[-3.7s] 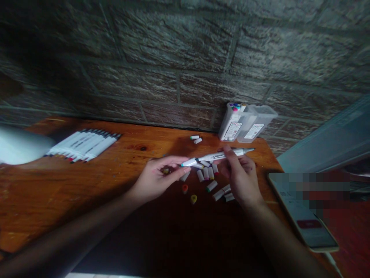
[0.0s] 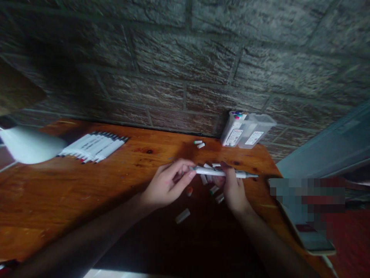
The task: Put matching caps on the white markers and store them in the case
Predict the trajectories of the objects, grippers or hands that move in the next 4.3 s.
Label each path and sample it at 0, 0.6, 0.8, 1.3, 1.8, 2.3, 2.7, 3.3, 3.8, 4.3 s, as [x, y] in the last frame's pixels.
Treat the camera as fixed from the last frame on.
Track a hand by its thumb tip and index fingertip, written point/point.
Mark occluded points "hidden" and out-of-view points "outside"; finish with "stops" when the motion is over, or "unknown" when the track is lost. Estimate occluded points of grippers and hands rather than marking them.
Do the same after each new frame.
white cap with teal end: [197, 169] [197, 171] [197, 170] [197, 174] [194, 170] [195, 174] [197, 174] [196, 176] [197, 180] [198, 182]
left hand: [193, 172]/[196, 170] [195, 175]/[200, 167] [195, 176]/[198, 169] [196, 180]/[199, 170] [195, 178]/[198, 173] [191, 171]/[188, 185] [192, 173]/[190, 184] [198, 182]/[199, 176] [199, 185]/[199, 179] [200, 188]/[199, 181]

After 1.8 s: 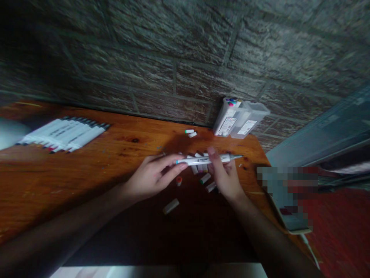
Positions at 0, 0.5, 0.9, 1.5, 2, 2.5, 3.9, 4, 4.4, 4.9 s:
white marker with teal tips: [210, 160] [205, 165] [206, 164] [209, 163] [207, 163] [206, 164] [209, 162] [210, 161] [225, 154] [205, 166]
white cap with teal end: [183, 162] [183, 166] [185, 166] [185, 169] [185, 172] [186, 174] [192, 172] [193, 169] [208, 165] [182, 177]
left hand: [183, 170]/[187, 165] [179, 162]/[176, 177] [180, 165]/[178, 177] [186, 175]/[187, 169] [187, 178]/[188, 172] [188, 181]/[188, 174] [188, 178]/[191, 174] [187, 177]/[191, 173] [187, 185]/[174, 188] [189, 182]/[191, 176]
right hand: [208, 153]/[207, 168] [208, 154]/[211, 168] [210, 152]/[210, 168] [206, 154]/[206, 170] [203, 154]/[206, 173] [201, 155]/[204, 171] [205, 153]/[201, 164] [206, 152]/[200, 163] [223, 143]/[219, 155] [203, 154]/[197, 164]

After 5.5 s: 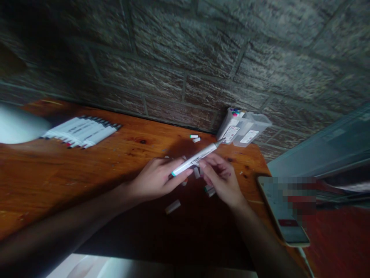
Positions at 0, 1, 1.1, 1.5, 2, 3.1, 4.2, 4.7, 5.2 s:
white marker with teal tips: [198, 158] [176, 129] [175, 128] [174, 128] [183, 133] [187, 149] [201, 185] [191, 159] [193, 159]
white cap with teal end: [177, 171] hidden hidden hidden hidden [172, 151] hidden hidden [170, 160]
white cap with teal end: hidden [172, 165] [172, 166] [172, 168] [171, 169] [216, 147] [218, 190] [206, 155] [212, 158]
left hand: [189, 171]/[188, 171] [173, 140]/[177, 144] [171, 139]/[174, 144] [166, 135]/[169, 145] [174, 139]/[174, 145] [179, 152]/[182, 150] [193, 188]/[198, 182] [186, 155]/[182, 172] [187, 160]/[184, 170]
right hand: [203, 160]/[199, 157] [180, 167]/[172, 160] [178, 168]/[171, 163] [174, 171]/[171, 167] [175, 171]/[172, 169] [219, 149]/[219, 143] [245, 144]/[232, 169] [214, 152]/[212, 153] [217, 147]/[217, 159]

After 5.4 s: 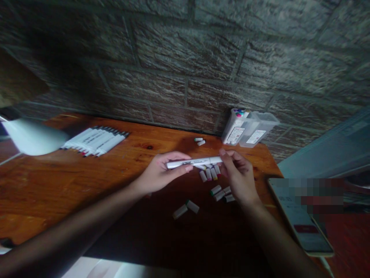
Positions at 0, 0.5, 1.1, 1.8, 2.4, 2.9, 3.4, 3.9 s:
white marker with teal tips: [195, 162] [196, 163] [196, 163] [218, 153] [261, 109] [289, 105] [253, 108] [248, 116]
white cap with teal end: [173, 165] [173, 166] [173, 165] [196, 154] [234, 114] [258, 111] hidden hidden
white cap with teal end: [216, 160] [216, 160] [216, 161] [244, 151] [297, 101] [334, 93] [263, 103] [249, 115]
left hand: [192, 169]/[192, 162] [192, 171]/[192, 162] [192, 169]/[192, 162] [188, 164]/[187, 169] [185, 157]/[185, 164] [185, 155]/[183, 167] [182, 154]/[181, 166] [174, 153]/[173, 155]
right hand: [221, 152]/[221, 164] [220, 151]/[221, 163] [221, 152]/[219, 161] [238, 143]/[235, 152] [290, 90]/[280, 110] [322, 84]/[309, 104] [251, 108]/[254, 108] [254, 121]/[250, 122]

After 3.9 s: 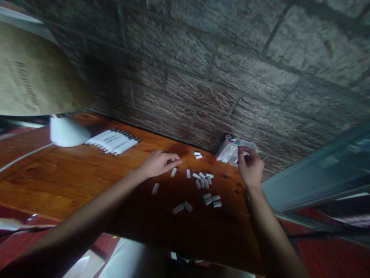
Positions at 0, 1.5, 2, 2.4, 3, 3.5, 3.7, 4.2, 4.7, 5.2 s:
white dual-tip marker: [127, 147] hidden [167, 147] [175, 149] [176, 152] [171, 152] [174, 156] [176, 158] [174, 157] [173, 157]
left hand: [180, 162]/[178, 163] [132, 150]/[130, 149] [170, 145]/[168, 149] [176, 150]/[179, 145] [176, 152]/[181, 146] [176, 149]/[181, 148] [180, 153]/[184, 153] [179, 159]/[184, 156] [177, 156]/[181, 155] [178, 155]/[181, 156]
right hand: [239, 148]/[237, 147] [169, 205]/[170, 195] [185, 184]/[183, 183] [195, 178]/[193, 178] [185, 194]/[184, 195] [196, 179]/[195, 184] [206, 172]/[207, 181] [207, 172]/[204, 174] [214, 167]/[212, 169] [212, 168]/[210, 171]

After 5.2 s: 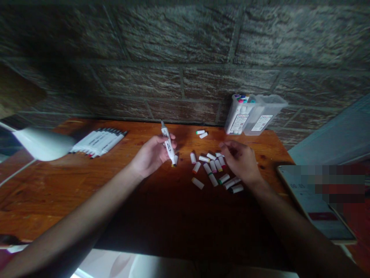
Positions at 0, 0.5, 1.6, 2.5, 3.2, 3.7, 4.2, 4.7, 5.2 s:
white dual-tip marker: [168, 144] [178, 161] [172, 144] [170, 142] [176, 145] [184, 152] [205, 149] [209, 143] [216, 137]
white cap with yellow end: [175, 161] [175, 161] [175, 161] [175, 161] [175, 161] [175, 161] [175, 161] [170, 157] [185, 155]
left hand: [169, 140]/[174, 139] [183, 164]/[190, 158] [174, 141]/[178, 138] [173, 137]/[175, 136] [176, 143]/[179, 137] [188, 157]/[190, 151] [179, 153]/[175, 158] [175, 160]/[169, 160] [185, 161]/[188, 153]
right hand: [222, 145]/[220, 150] [219, 149]/[216, 151] [217, 150]/[215, 153] [216, 151]/[213, 153] [215, 151]/[212, 154] [192, 171]/[200, 175] [202, 160]/[201, 154] [207, 153]/[207, 151] [211, 153]/[208, 148]

